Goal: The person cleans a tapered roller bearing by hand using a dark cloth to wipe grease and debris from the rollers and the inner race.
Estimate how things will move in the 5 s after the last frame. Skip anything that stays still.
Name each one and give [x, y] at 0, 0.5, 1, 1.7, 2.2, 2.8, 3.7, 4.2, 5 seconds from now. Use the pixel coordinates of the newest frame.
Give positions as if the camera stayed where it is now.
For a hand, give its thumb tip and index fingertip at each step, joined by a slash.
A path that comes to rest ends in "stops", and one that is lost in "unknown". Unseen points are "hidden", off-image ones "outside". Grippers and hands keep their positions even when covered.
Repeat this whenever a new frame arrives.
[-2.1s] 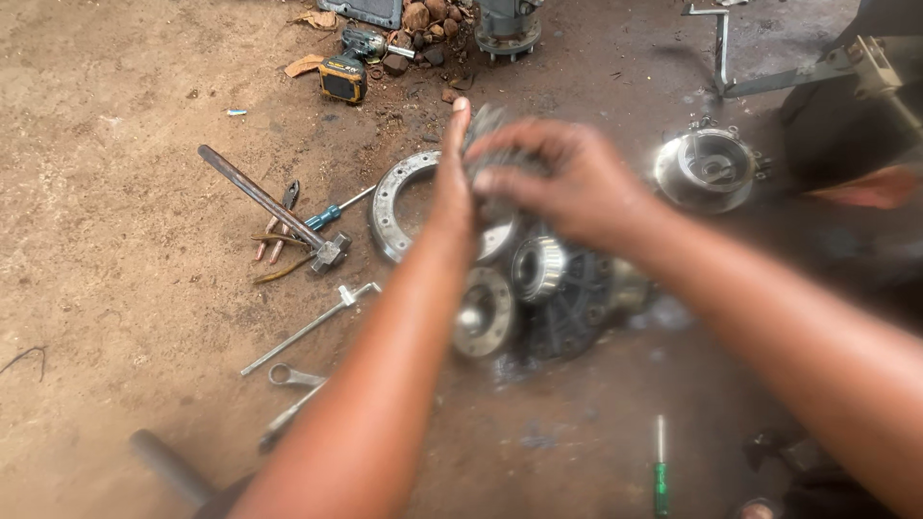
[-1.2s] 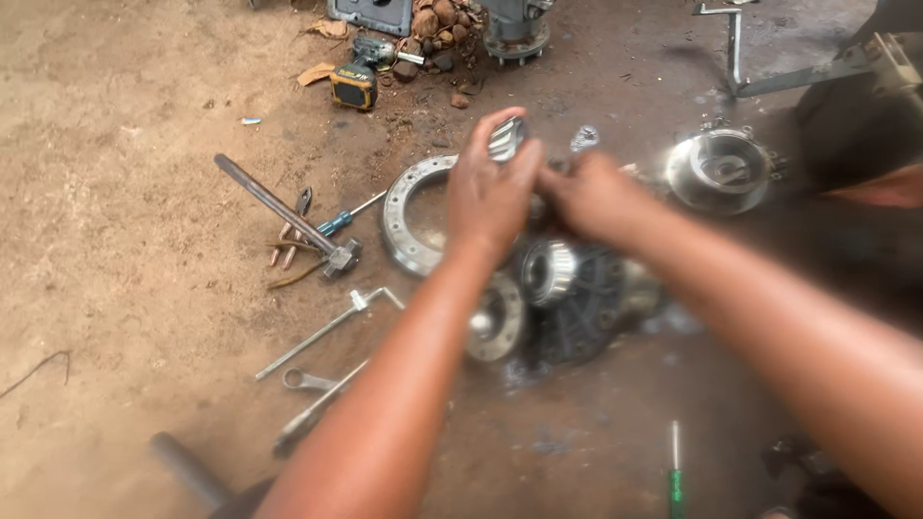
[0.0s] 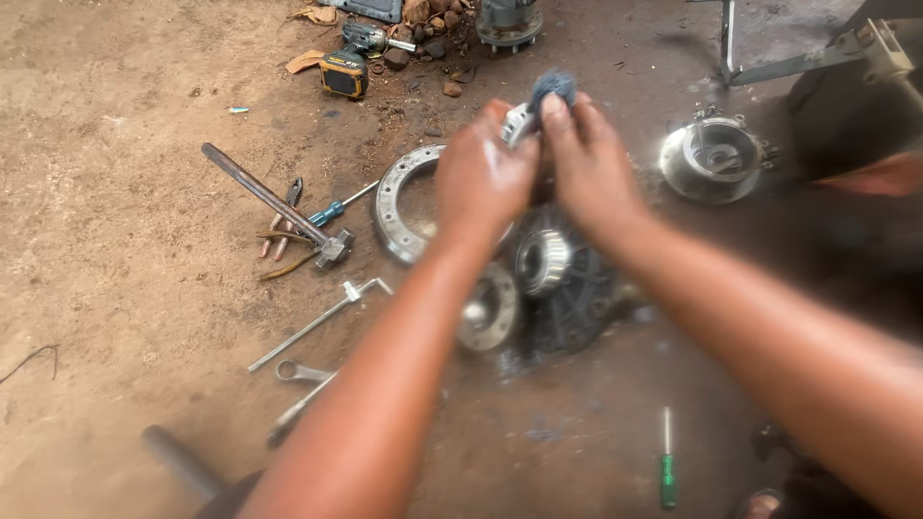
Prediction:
tapered roller bearing: [522, 144] [525, 139] [506, 149] [538, 147] [534, 158] [534, 154] [519, 134] [531, 161] [521, 144]
dark blue-grey cloth: [552, 91] [560, 133] [525, 116] [558, 113] [543, 128] [544, 132] [562, 104] [550, 96] [561, 100]
left hand: [518, 144]/[502, 120] [511, 137]/[500, 118] [513, 147]/[510, 146] [547, 149]/[521, 142] [538, 155]/[523, 126] [541, 164]/[518, 131] [513, 119]/[512, 128] [522, 75]/[515, 132] [488, 65]/[500, 116]
right hand: [549, 104]/[542, 104] [589, 129]/[545, 145] [548, 110]/[538, 109] [576, 94]/[541, 122] [563, 104]/[523, 127] [553, 95]/[523, 111] [552, 99]/[542, 109] [531, 115]/[541, 109] [553, 100]/[538, 109]

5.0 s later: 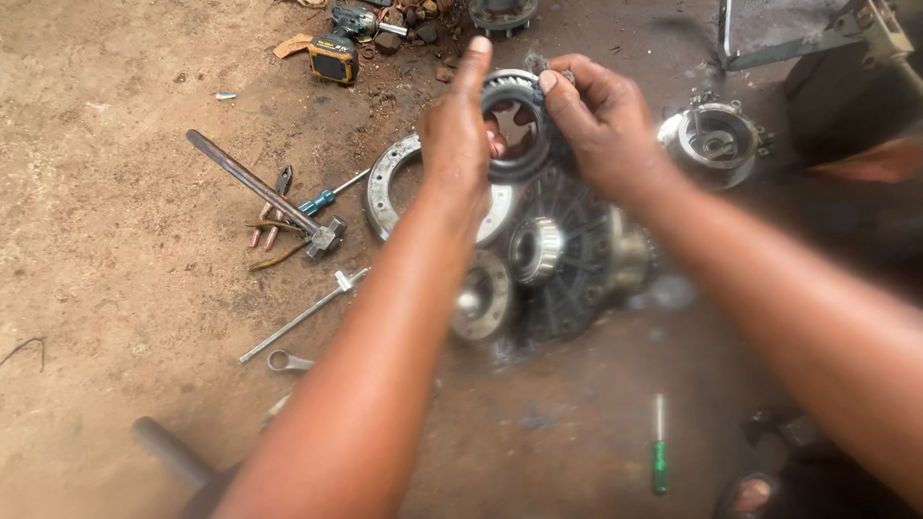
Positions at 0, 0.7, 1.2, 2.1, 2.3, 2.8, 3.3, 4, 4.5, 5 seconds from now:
tapered roller bearing: [509, 127] [490, 131] [520, 159] [505, 120] [495, 116] [514, 127] [520, 156] [497, 124] [507, 109] [527, 163]
dark blue-grey cloth: [549, 81] [541, 89] [539, 87] [549, 70] [543, 112] [551, 77] [537, 76] [541, 80] [558, 78] [525, 81]
left hand: [473, 43]/[487, 98] [436, 56]/[454, 76] [488, 83]/[503, 107] [452, 44]/[481, 65] [422, 58]/[452, 73] [469, 41]/[495, 67] [501, 57]/[518, 97] [474, 56]/[489, 83] [447, 23]/[479, 56] [494, 58]/[515, 99]
right hand: [540, 81]/[526, 90] [536, 84]/[525, 65] [521, 102]/[518, 75] [546, 68]/[531, 47] [553, 83]/[534, 70] [556, 67]/[537, 55] [526, 96]/[519, 71] [527, 81]/[512, 52] [552, 70]/[539, 39] [526, 105]/[511, 69]

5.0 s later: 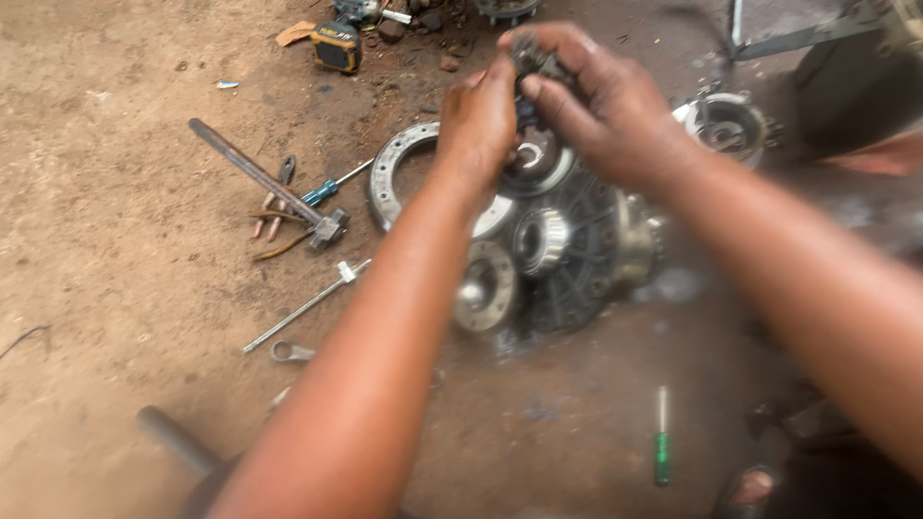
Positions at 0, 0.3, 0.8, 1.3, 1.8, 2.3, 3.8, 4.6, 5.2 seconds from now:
tapered roller bearing: [534, 151] [520, 106] [540, 152] [547, 143] [547, 145] [544, 124] [537, 136] [529, 118] [519, 115]
dark blue-grey cloth: [534, 66] [560, 82] [551, 101] [553, 94] [544, 87] [570, 80] [539, 93] [540, 87] [543, 78]
left hand: [501, 43]/[522, 86] [464, 27]/[498, 46] [502, 64]/[528, 95] [519, 47]/[534, 106] [519, 39]/[539, 89] [514, 36]/[533, 80] [500, 18]/[528, 62] [486, 33]/[510, 70] [463, 17]/[502, 54]
right hand: [534, 90]/[519, 54] [579, 57]/[544, 48] [571, 81]/[547, 82] [570, 76]/[561, 70] [548, 70]/[549, 69] [584, 29]/[558, 70] [563, 79]/[553, 84] [546, 88]/[526, 88] [549, 65]/[521, 68]

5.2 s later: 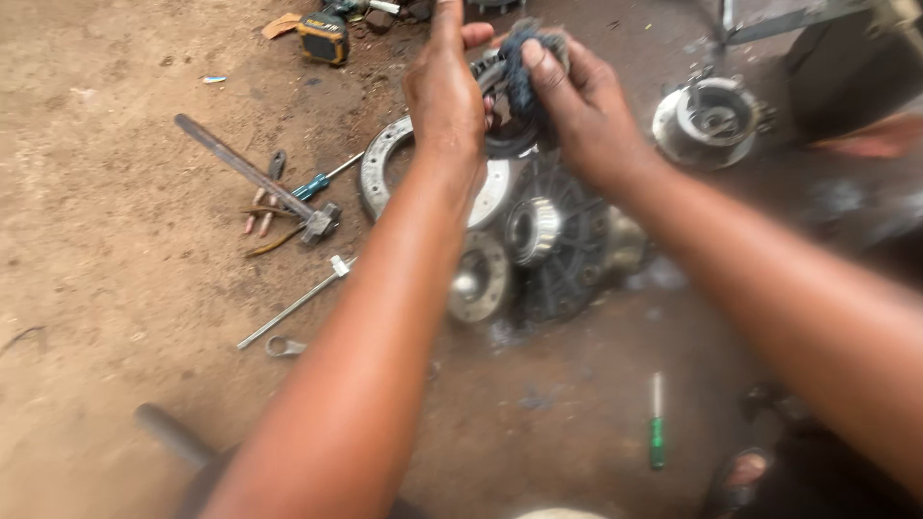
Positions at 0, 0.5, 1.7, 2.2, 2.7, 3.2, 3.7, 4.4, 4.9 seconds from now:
tapered roller bearing: [505, 104] [524, 118] [533, 94] [540, 107] [529, 114] [539, 111] [539, 137] [538, 96] [536, 121]
dark blue-grey cloth: [525, 65] [531, 68] [574, 65] [570, 73] [550, 80] [555, 72] [532, 98] [572, 63] [553, 87]
left hand: [444, 4]/[486, 42] [477, 9]/[508, 50] [461, 25]/[508, 43] [472, 19]/[521, 45] [472, 23]/[515, 42] [479, 9]/[523, 35] [494, 25]/[523, 67] [462, 13]/[516, 41] [481, 29]/[526, 68]
right hand: [530, 51]/[503, 55] [538, 35]/[529, 62] [603, 49]/[546, 81] [600, 33]/[552, 60] [580, 32]/[550, 79] [587, 23]/[554, 58] [551, 67]/[540, 76] [600, 22]/[547, 54] [575, 36]/[551, 73]

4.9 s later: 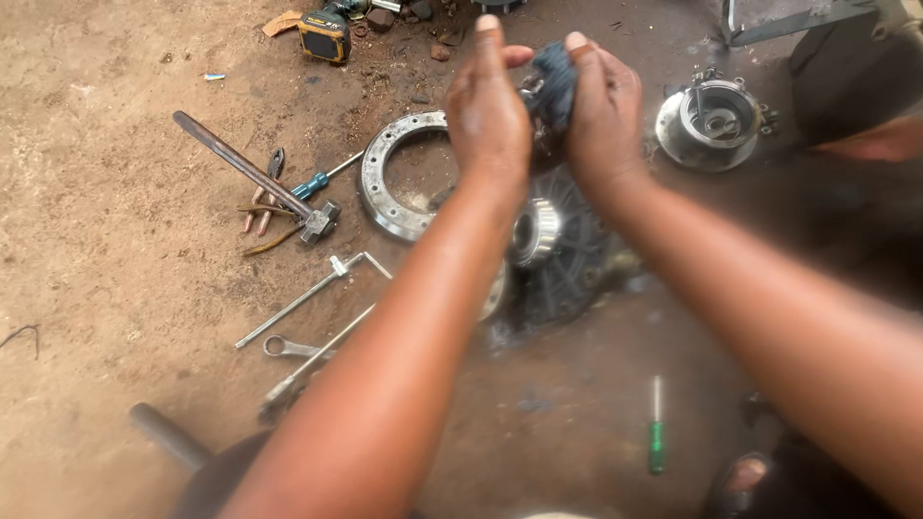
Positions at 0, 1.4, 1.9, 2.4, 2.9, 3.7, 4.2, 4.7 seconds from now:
tapered roller bearing: [538, 115] [533, 130] [539, 94] [500, 94] [493, 110] [503, 83] [512, 97] [497, 84]
dark blue-grey cloth: [555, 81] [528, 86] [579, 51] [517, 78] [470, 30] [523, 13] [524, 23] [524, 96]
left hand: [482, 21]/[528, 62] [505, 24]/[528, 72] [464, 6]/[517, 47] [464, 25]/[496, 27] [419, 11]/[497, 24] [476, 7]/[489, 19] outside/[524, 26] outside/[506, 10]
right hand: [579, 28]/[553, 66] [537, 55]/[549, 76] [616, 26]/[570, 64] [542, 37]/[543, 64] [489, 88]/[485, 61] [526, 41]/[536, 36] [539, 51]/[558, 28] [525, 107]/[526, 94]

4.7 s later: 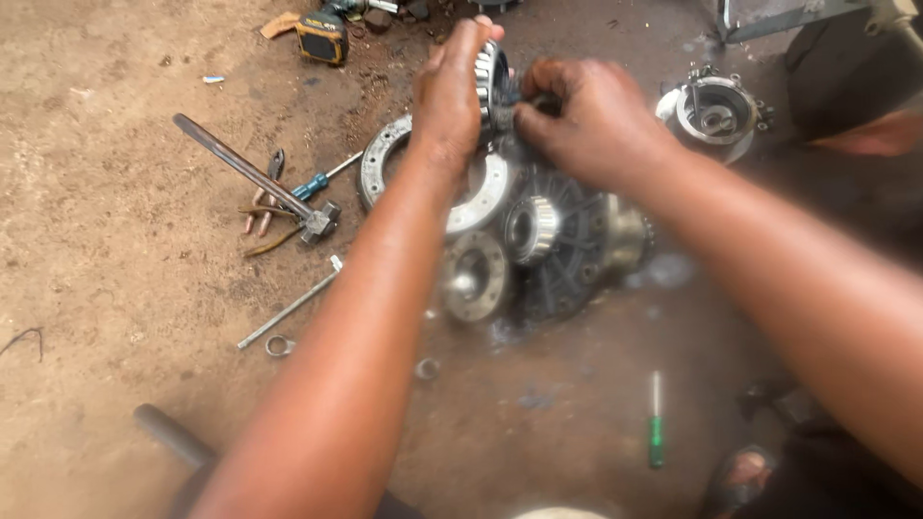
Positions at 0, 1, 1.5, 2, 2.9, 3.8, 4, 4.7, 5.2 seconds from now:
tapered roller bearing: [493, 89] [513, 110] [511, 105] [499, 97] [503, 103] [527, 94] [534, 82] [510, 76] [520, 79]
dark blue-grey cloth: [519, 101] [532, 49] [541, 55] [550, 66] [514, 27] [541, 46] [534, 26] [518, 26] [547, 86]
left hand: [475, 8]/[502, 17] [490, 44]/[520, 61] [479, 36]/[509, 44] [465, 26]/[492, 37] [464, 16]/[514, 63] [507, 22]/[526, 87] [493, 27]/[525, 85] [486, 10]/[496, 84] [482, 26]/[486, 101]
right hand: [521, 112]/[522, 99] [526, 54]/[540, 42] [527, 64]/[535, 55] [539, 35]/[535, 23] [540, 90]/[525, 47] [528, 101]/[526, 66] [554, 86]/[549, 46] [518, 92]/[512, 38] [531, 89]/[527, 82]

